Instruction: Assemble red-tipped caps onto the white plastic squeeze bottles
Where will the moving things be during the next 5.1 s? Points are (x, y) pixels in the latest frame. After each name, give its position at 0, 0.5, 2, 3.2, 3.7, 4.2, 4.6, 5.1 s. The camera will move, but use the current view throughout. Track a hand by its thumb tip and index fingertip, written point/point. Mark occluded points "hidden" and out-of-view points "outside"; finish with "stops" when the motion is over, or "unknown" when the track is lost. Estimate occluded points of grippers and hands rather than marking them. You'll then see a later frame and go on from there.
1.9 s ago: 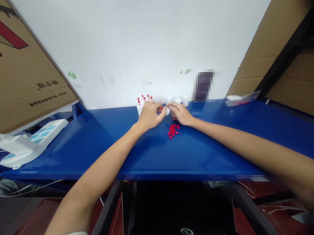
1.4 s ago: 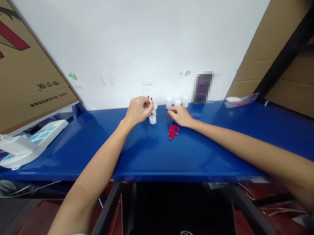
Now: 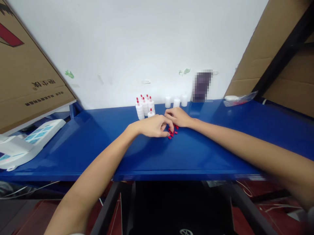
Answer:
left hand: (168, 135)/(172, 134) (169, 139)/(172, 137) (173, 141)/(174, 139) (176, 144)/(175, 140) (177, 145)/(177, 141) (177, 145)/(175, 141) stops
right hand: (166, 115)/(167, 120) (169, 113)/(166, 117) (165, 112)/(164, 111) (170, 112)/(164, 109) (168, 106)/(164, 103) (165, 106)/(161, 107) (162, 109)/(161, 111) (165, 108)/(163, 106)

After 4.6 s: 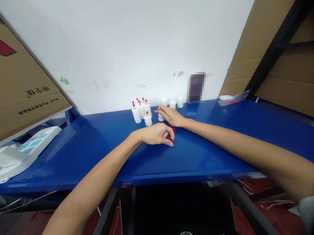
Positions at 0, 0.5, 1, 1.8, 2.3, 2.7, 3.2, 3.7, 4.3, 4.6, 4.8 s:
white squeeze bottle: (161, 117) (161, 117) (162, 115) (163, 112) (162, 112) (161, 110) hidden hidden hidden hidden hidden
small red tip cap: hidden hidden (171, 121) (156, 113) (156, 113) (156, 111) hidden hidden hidden hidden hidden
left hand: (175, 147)/(172, 143) (176, 147)/(172, 143) (174, 125)/(171, 124) (157, 115)/(159, 113) (156, 114)/(158, 113) (157, 112)/(158, 110) (147, 105)/(149, 103) (142, 102)/(146, 100) (145, 108)/(150, 108) (146, 109)/(149, 105) (145, 104)/(147, 100)
right hand: (159, 111)/(158, 113) (162, 110)/(159, 108) (161, 118)/(161, 117) (164, 116)/(160, 111) (163, 116)/(159, 110) (162, 113)/(156, 109) (145, 103)/(145, 106) (141, 98)/(142, 102) (157, 99)/(158, 103) (156, 102)/(154, 103) (155, 100)/(149, 101)

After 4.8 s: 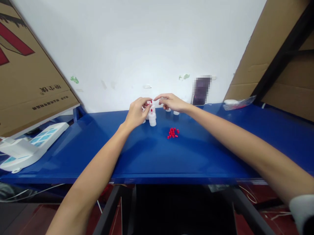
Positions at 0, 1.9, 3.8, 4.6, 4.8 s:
white squeeze bottle: (176, 112) hidden (174, 114) (182, 116) (179, 116)
right hand: (160, 101)/(154, 102) (150, 100)/(154, 101) (171, 108)/(174, 114) (181, 114)/(177, 115) (177, 115)/(175, 114)

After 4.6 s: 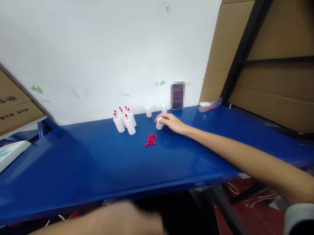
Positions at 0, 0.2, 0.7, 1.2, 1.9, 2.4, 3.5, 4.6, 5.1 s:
white squeeze bottle: (159, 123) (156, 124) (155, 124) (158, 125) (155, 126) (157, 126) (156, 130) hidden (145, 126)
small red tip cap: hidden hidden hidden hidden (140, 134) hidden hidden hidden (138, 126)
left hand: outside/(173, 233) (148, 134)/(153, 134) (149, 145)/(139, 153) (153, 146)/(144, 150) (144, 127)/(142, 136) (145, 129)/(142, 136) (144, 129)/(140, 137) (151, 141)/(149, 143) (143, 127)/(138, 135)
right hand: (158, 121)/(155, 123) (155, 123)/(153, 122) (152, 126)/(152, 124) (154, 122)/(153, 122) (151, 128)/(150, 127) (153, 127)/(153, 126) (155, 132)/(154, 133) (149, 139)/(155, 141) (152, 128)/(150, 127)

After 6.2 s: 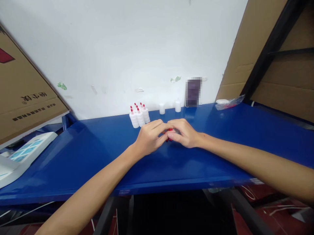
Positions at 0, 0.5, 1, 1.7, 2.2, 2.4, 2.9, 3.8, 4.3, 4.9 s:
white squeeze bottle: hidden hidden hidden hidden hidden (176, 121) (178, 119) (176, 119) (176, 128) (173, 129)
small red tip cap: hidden hidden hidden hidden hidden hidden hidden (167, 132) (163, 127) (165, 127)
left hand: (170, 131)/(172, 129) (169, 134)/(172, 134) (147, 116)/(145, 118) (149, 121)/(150, 120) (165, 139)/(170, 139) (164, 140)/(169, 140) (167, 143)/(169, 144) (166, 133)/(166, 133) (163, 130)/(164, 128) (164, 129)/(167, 127)
right hand: (166, 134)/(171, 137) (169, 134)/(170, 137) (175, 122)/(173, 128) (175, 121)/(170, 124) (174, 125)/(171, 121) (173, 124)/(174, 126) (173, 120)/(174, 124) (173, 123)/(170, 121) (170, 131)/(170, 131) (168, 133)/(170, 131)

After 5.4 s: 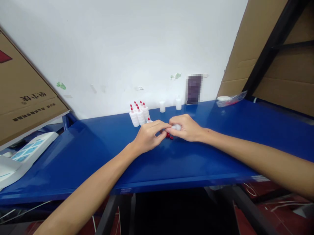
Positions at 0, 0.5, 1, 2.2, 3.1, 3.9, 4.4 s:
white squeeze bottle: (176, 127) (176, 128) (177, 129) (144, 118) hidden hidden hidden
left hand: (166, 130)/(171, 129) (167, 132)/(171, 130) (167, 133)/(171, 131) (149, 116)/(146, 119) (172, 141)/(172, 141) (168, 129)/(171, 128) (172, 138)/(175, 138)
right hand: (166, 130)/(176, 131) (166, 131)/(176, 133) (166, 132)/(172, 138) (171, 119)/(179, 128) (169, 118)/(170, 123) (169, 118)/(172, 124) (172, 114)/(175, 122)

